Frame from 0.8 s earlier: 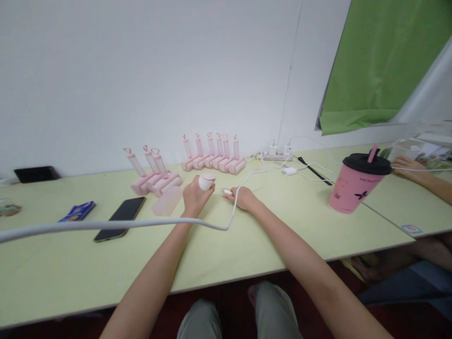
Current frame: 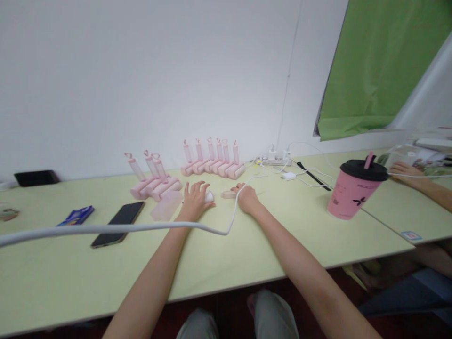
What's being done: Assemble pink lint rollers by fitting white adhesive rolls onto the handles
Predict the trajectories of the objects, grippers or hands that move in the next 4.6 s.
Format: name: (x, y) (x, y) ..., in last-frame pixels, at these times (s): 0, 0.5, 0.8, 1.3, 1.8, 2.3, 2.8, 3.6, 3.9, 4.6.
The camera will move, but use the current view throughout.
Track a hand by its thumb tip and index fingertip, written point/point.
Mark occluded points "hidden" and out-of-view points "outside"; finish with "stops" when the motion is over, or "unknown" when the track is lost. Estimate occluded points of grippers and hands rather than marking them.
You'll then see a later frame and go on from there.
white adhesive roll: (208, 197) (189, 202) (194, 201) (187, 205) (194, 202) (193, 204) (190, 204) (205, 189) (217, 192) (216, 198)
pink roller frame: (195, 199) (184, 205) (185, 206) (185, 206) (185, 206) (185, 207) (185, 206) (213, 186) (224, 188) (223, 195)
translucent pink roller handle: (229, 194) (220, 197) (223, 202) (211, 185) (223, 195) (224, 195) (222, 195) (245, 183) (253, 187) (253, 187)
pink handle cap with hanging loop: hidden hidden (231, 200) (239, 187) (247, 188) (255, 189) (263, 190) stops
left hand: (216, 202)/(210, 186) (215, 201)/(211, 200) (223, 204)/(215, 204) (211, 192)/(209, 197) (221, 200)/(215, 199) (220, 200)/(220, 195) (220, 199)/(218, 189) (211, 192)/(204, 187) (222, 195)/(218, 188) (218, 202)/(219, 190)
right hand: (237, 194)/(232, 191) (226, 200)/(227, 194) (228, 202)/(234, 200) (233, 186)/(233, 194) (243, 189)/(246, 187) (241, 187)/(244, 180) (229, 197)/(225, 192) (245, 185)/(247, 179) (226, 186)/(221, 182) (225, 200)/(220, 194)

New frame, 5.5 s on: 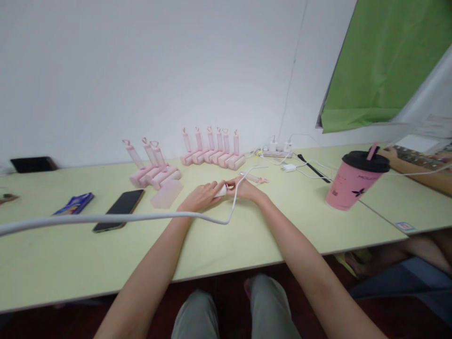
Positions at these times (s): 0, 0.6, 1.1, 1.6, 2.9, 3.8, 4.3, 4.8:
white adhesive roll: (221, 191) (222, 191) (226, 195) (228, 194) (200, 171) (205, 179) (223, 190) (224, 190)
pink roller frame: (227, 188) (228, 187) (232, 192) (234, 192) (220, 195) (223, 182) (242, 173) (242, 173)
left hand: (222, 196)/(224, 187) (222, 197)/(225, 186) (226, 200)/(229, 188) (226, 201)/(231, 188) (207, 173)/(196, 163) (212, 181)/(200, 167) (225, 195)/(228, 181) (226, 196)/(229, 184)
right hand: (228, 192)/(227, 194) (230, 192)/(228, 194) (230, 197)/(228, 197) (234, 195)/(230, 195) (240, 187)/(237, 188) (227, 203)/(222, 198) (231, 189)/(226, 179) (231, 193)/(227, 186)

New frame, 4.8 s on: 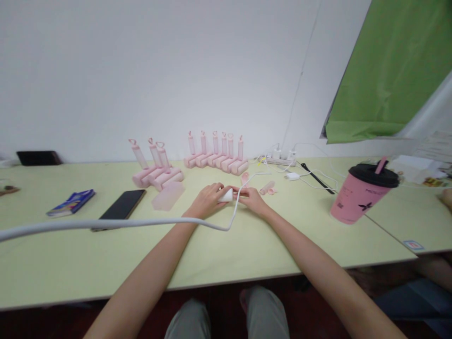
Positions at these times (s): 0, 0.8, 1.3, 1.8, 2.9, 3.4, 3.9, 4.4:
white adhesive roll: (227, 195) (228, 198) (229, 198) (227, 197) (229, 184) (229, 185) (226, 186) (225, 195)
pink roll end plug: hidden hidden hidden hidden (216, 182) (217, 184) (212, 182) (208, 189)
pink roll end plug: hidden hidden hidden hidden (243, 185) (243, 186) (241, 189) (242, 194)
left hand: (228, 201)/(232, 189) (229, 203)/(233, 191) (229, 204)/(233, 192) (228, 202)/(232, 191) (218, 182)/(220, 176) (219, 184)/(221, 178) (211, 179)/(217, 178) (209, 191)/(209, 187)
right hand: (234, 198)/(230, 191) (234, 201)/(230, 192) (235, 203)/(230, 193) (235, 200)/(230, 192) (241, 185)/(240, 181) (241, 186)/(240, 183) (237, 190)/(238, 184) (235, 197)/(234, 189)

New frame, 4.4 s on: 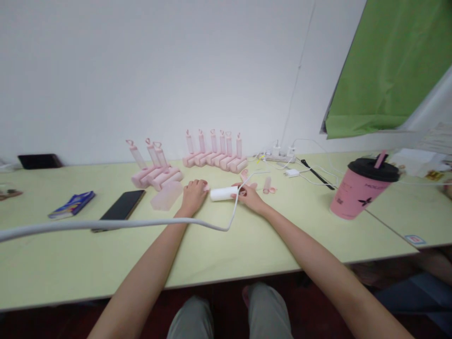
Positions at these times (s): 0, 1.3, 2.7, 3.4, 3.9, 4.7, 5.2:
white adhesive roll: (224, 194) (223, 190) (223, 190) (223, 190) (226, 191) (231, 186) (233, 186)
pink roll end plug: (241, 192) (244, 189) (243, 192) (244, 194) (243, 195) (239, 182) (238, 185)
left hand: (207, 190)/(207, 185) (204, 186)/(205, 184) (205, 187)/(207, 184) (205, 188)/(203, 181) (217, 190)/(215, 179) (233, 195)/(233, 175) (233, 195)/(234, 180)
right hand: (233, 195)/(232, 188) (240, 191)/(239, 190) (246, 190)/(243, 191) (253, 183)/(250, 184) (242, 198)/(243, 191) (237, 185)/(237, 177) (232, 195)/(234, 172)

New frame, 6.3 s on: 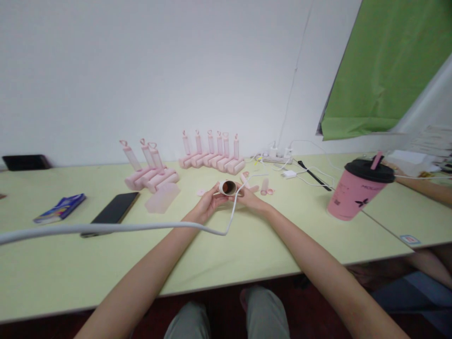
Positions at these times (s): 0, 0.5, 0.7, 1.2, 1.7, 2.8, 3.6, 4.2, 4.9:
pink roller frame: (248, 183) (248, 183) (248, 183) (248, 183) (248, 183) (248, 183) (246, 177) (227, 191) (186, 196)
pink roll end plug: (200, 192) (200, 192) (204, 188) (213, 178) (226, 189) (219, 187) hidden hidden hidden
left hand: (221, 184)/(229, 186) (222, 186)/(225, 188) (211, 193)/(210, 185) (217, 183)/(214, 172) (230, 195)/(231, 184) (223, 194)/(223, 181) (220, 197)/(217, 181) (224, 193)/(228, 183) (188, 179)/(190, 185)

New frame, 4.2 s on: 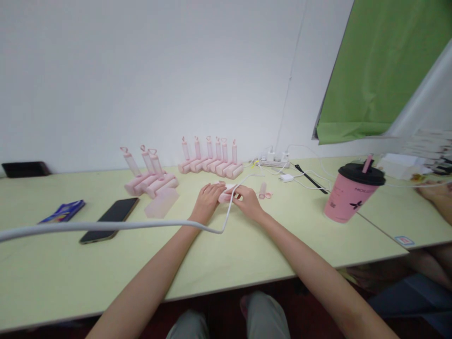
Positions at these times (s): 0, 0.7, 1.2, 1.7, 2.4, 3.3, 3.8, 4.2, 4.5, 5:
pink roller frame: (225, 196) (186, 201) (189, 201) stops
translucent pink roller handle: (263, 190) (259, 193) (245, 189) (232, 191) (240, 191) (228, 201) (232, 206) (234, 207) (236, 207) (238, 208)
pink handle cap with hanging loop: (268, 196) hidden hidden hidden hidden (240, 198) (241, 203) (242, 203) stops
left hand: (223, 198)/(227, 187) (188, 184)/(190, 190) (208, 186)/(204, 177) (228, 196)/(227, 183) (230, 201)/(230, 191) (229, 205)/(230, 197) (235, 210)/(234, 204) (237, 211)/(234, 206) (238, 213)/(233, 207) (240, 215)/(233, 208)
right hand: (231, 193)/(225, 192) (260, 193)/(258, 190) (248, 193)/(244, 188) (229, 202)/(228, 188) (243, 192)/(241, 185) (236, 203)/(229, 197) (242, 203)/(241, 203) (242, 204)/(243, 204) (241, 205)/(243, 205) (243, 208)/(244, 207)

